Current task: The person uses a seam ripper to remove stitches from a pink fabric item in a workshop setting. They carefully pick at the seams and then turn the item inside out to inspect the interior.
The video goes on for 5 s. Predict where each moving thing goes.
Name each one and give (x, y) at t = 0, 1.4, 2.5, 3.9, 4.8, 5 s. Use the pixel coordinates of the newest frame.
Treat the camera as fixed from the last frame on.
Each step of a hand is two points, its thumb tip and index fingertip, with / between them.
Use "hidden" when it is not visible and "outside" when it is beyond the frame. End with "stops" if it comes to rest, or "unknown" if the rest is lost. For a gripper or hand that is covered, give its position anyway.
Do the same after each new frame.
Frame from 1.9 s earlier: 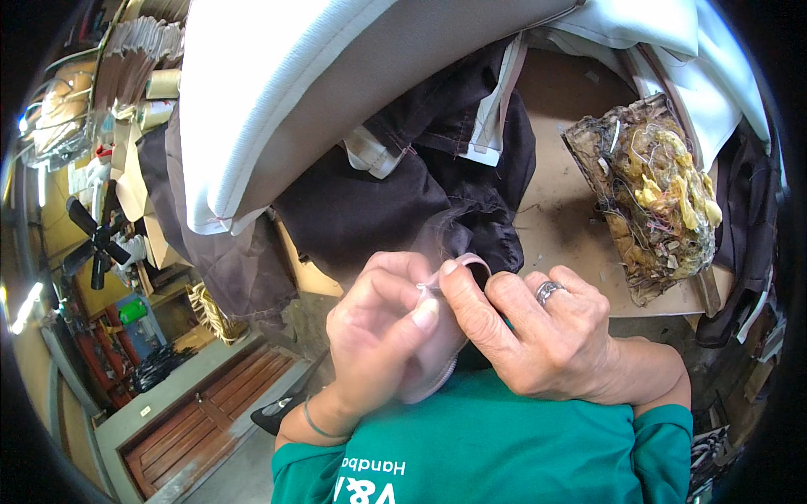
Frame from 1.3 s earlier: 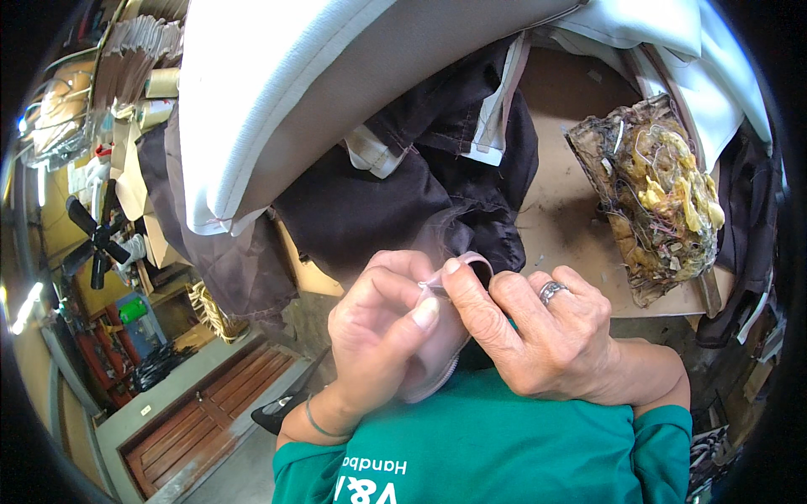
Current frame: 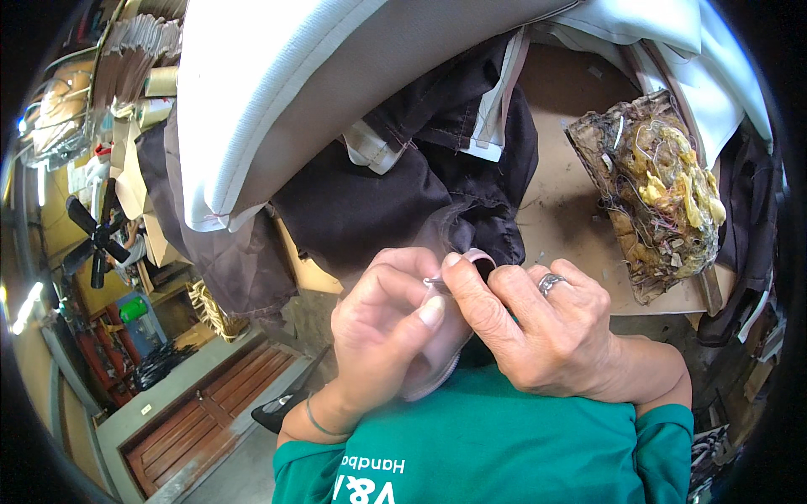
pink leather bag with dark lining: (438, 338) (358, 325) (328, 277) (360, 265) stops
black metal thread snips: (438, 281) (459, 277) (466, 277) (479, 311) (482, 318) (484, 318)
left hand: (434, 308)/(429, 308) (330, 341)/(291, 296) (419, 342)/(408, 297) (456, 354)/(456, 300) (456, 349)/(467, 294) (458, 348)/(466, 294)
right hand: (488, 306)/(460, 256) (439, 306)/(416, 251) (433, 313)/(437, 294) (515, 321)/(499, 292) (515, 328)/(496, 295) (520, 330)/(503, 297)

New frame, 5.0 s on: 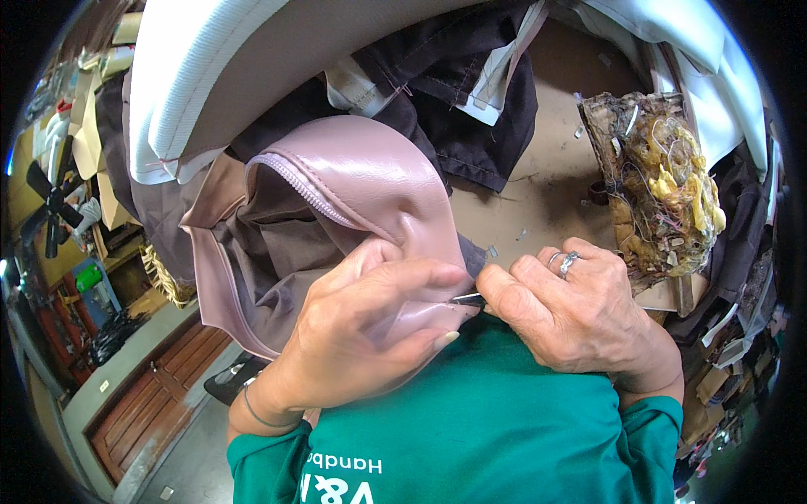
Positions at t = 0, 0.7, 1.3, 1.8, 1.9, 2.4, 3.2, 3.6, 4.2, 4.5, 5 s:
pink leather bag with dark lining: (330, 233) (332, 233) (329, 236) (329, 233) (329, 232) (329, 232) (330, 232) (330, 233) (325, 224) (313, 251) (295, 218)
black metal thread snips: (470, 299) (470, 300) (472, 304) (468, 302) (473, 298) (469, 305) (472, 304) (470, 302) (454, 201) (464, 176) (457, 208)
left hand: (438, 331)/(457, 271) (442, 333)/(458, 272) (443, 332)/(463, 274) (438, 330)/(460, 268) (438, 329)/(460, 266) (441, 336)/(458, 268) (442, 335)/(460, 257) (442, 333)/(457, 257) (385, 369)/(381, 350) (405, 457)/(413, 459) (339, 316)/(309, 232)
right hand: (508, 314)/(495, 277) (508, 317)/(498, 279) (511, 320)/(498, 282) (505, 315)/(496, 279) (504, 313)/(494, 276) (499, 315)/(490, 285) (503, 313)/(494, 279) (503, 309)/(495, 277) (424, 250)/(406, 233) (405, 227)/(402, 206) (387, 243)/(403, 209)

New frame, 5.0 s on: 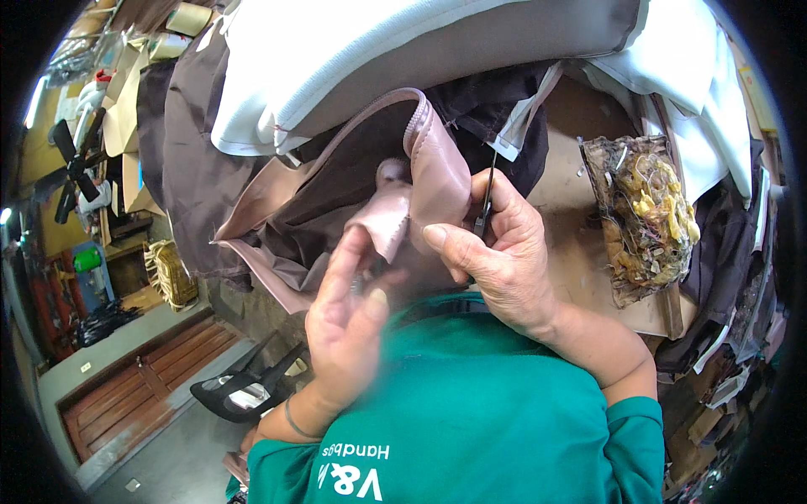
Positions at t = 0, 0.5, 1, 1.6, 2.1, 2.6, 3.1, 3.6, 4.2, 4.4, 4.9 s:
pink leather bag with dark lining: (353, 208) (353, 218) (380, 213) (378, 216) stops
black metal thread snips: (484, 212) (494, 209) (514, 199) (508, 210) (479, 265) (477, 266) (473, 266) (475, 266) (474, 272) stops
left hand: (377, 296)/(355, 227) (414, 263)/(404, 233) (447, 260)/(450, 242) (441, 269)/(436, 254) (446, 269)/(443, 254) (450, 277)/(450, 264) (452, 278)/(457, 262) (450, 278)/(451, 261) (444, 282)/(448, 268) stops
right hand: (430, 233)/(442, 211) (448, 242)/(456, 221) (482, 227)/(479, 215) (469, 231)/(471, 212) (507, 286)/(489, 233) (508, 288)/(491, 238) (507, 283)/(488, 240) (507, 287)/(489, 238) (506, 285)/(487, 244) stops

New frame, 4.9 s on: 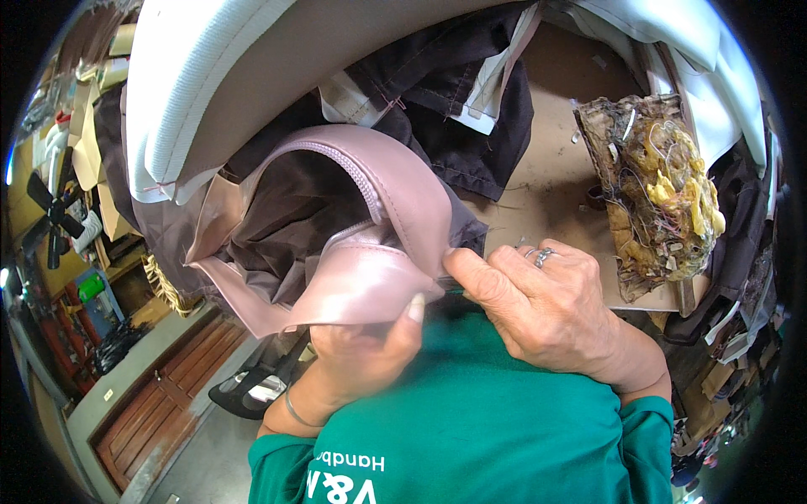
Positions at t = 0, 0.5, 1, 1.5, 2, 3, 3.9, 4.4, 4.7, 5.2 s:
black metal thread snips: (449, 282) (446, 282) (493, 265) (487, 220) (459, 276) (450, 270) (450, 277) (446, 283) (445, 283) (501, 248)
left hand: (417, 299)/(417, 283) (418, 302)/(422, 285) (418, 306)/(420, 295) (410, 304)/(405, 288) (409, 298)/(402, 275) (405, 304)/(404, 277) (400, 306)/(402, 282) (391, 308)/(390, 282) (395, 310)/(390, 281) (389, 311)/(385, 277)
right hand: (491, 292)/(459, 253) (490, 294)/(461, 253) (474, 276)/(474, 216) (458, 248)/(455, 175) (479, 298)/(466, 250) (471, 286)/(468, 249) (469, 291)/(470, 256) (467, 294)/(464, 264) (471, 298)/(463, 262) (466, 263)/(479, 195)

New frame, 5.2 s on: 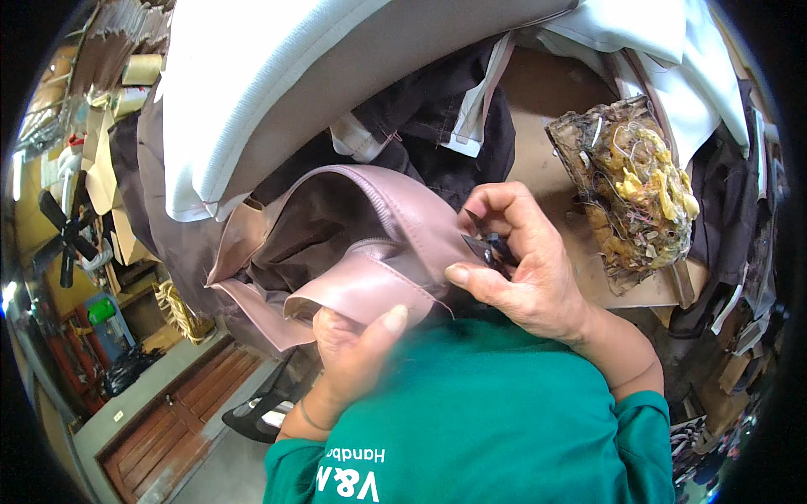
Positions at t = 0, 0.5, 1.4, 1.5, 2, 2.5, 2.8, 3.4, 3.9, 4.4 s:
pink leather bag with dark lining: (349, 256) (348, 257) (352, 256) (351, 256) (349, 259) (347, 262) (347, 262) (325, 254) (358, 261) (374, 238)
black metal thread snips: (489, 252) (491, 237) (454, 288) (454, 288) (449, 293) (448, 298) (450, 294) (474, 267) hidden hidden
left hand: (396, 314)/(392, 285) (399, 319)/(390, 287) (411, 318)/(403, 294) (411, 318)/(403, 294) (412, 324)/(409, 296) (413, 323)/(411, 296) (415, 325)/(412, 295) (371, 312)/(368, 284) (255, 298)/(254, 287) (239, 271)/(233, 265)
right hand: (460, 267)/(467, 209) (457, 257)/(463, 200) (474, 302)/(456, 253) (473, 302)/(455, 254) (473, 298)/(454, 263) (476, 298)/(453, 268) (473, 301)/(453, 265) (472, 279)/(470, 245) (527, 210)/(511, 172) (513, 175)/(491, 149)

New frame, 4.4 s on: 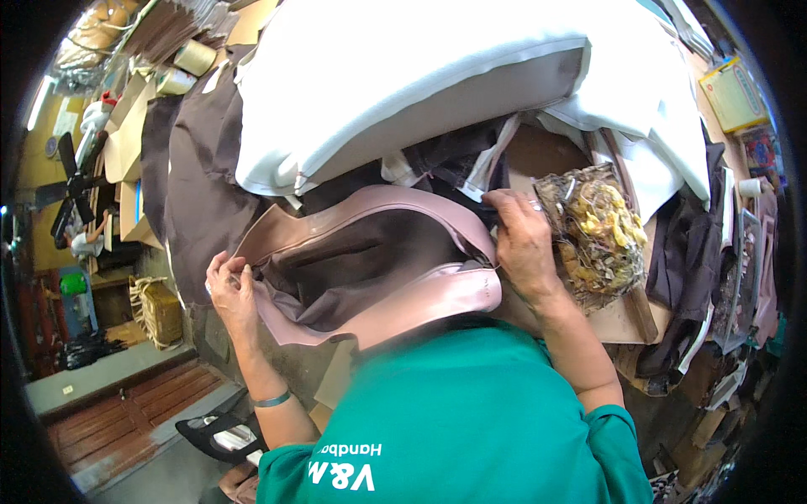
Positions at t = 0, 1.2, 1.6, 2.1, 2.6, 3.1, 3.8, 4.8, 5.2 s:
pink leather bag with dark lining: (376, 267) (257, 307) (656, 149) hidden hidden hidden hidden hidden hidden
white inside-out bag with pink trim: (403, 82) (403, 82) (403, 82) (403, 82) (403, 82) (403, 82) (380, 75) (354, 102) (368, 112)
left hand: (248, 269)/(242, 263) (126, 279)/(126, 273) unknown
right hand: (505, 220)/(491, 198) (446, 339)/(415, 321) unknown

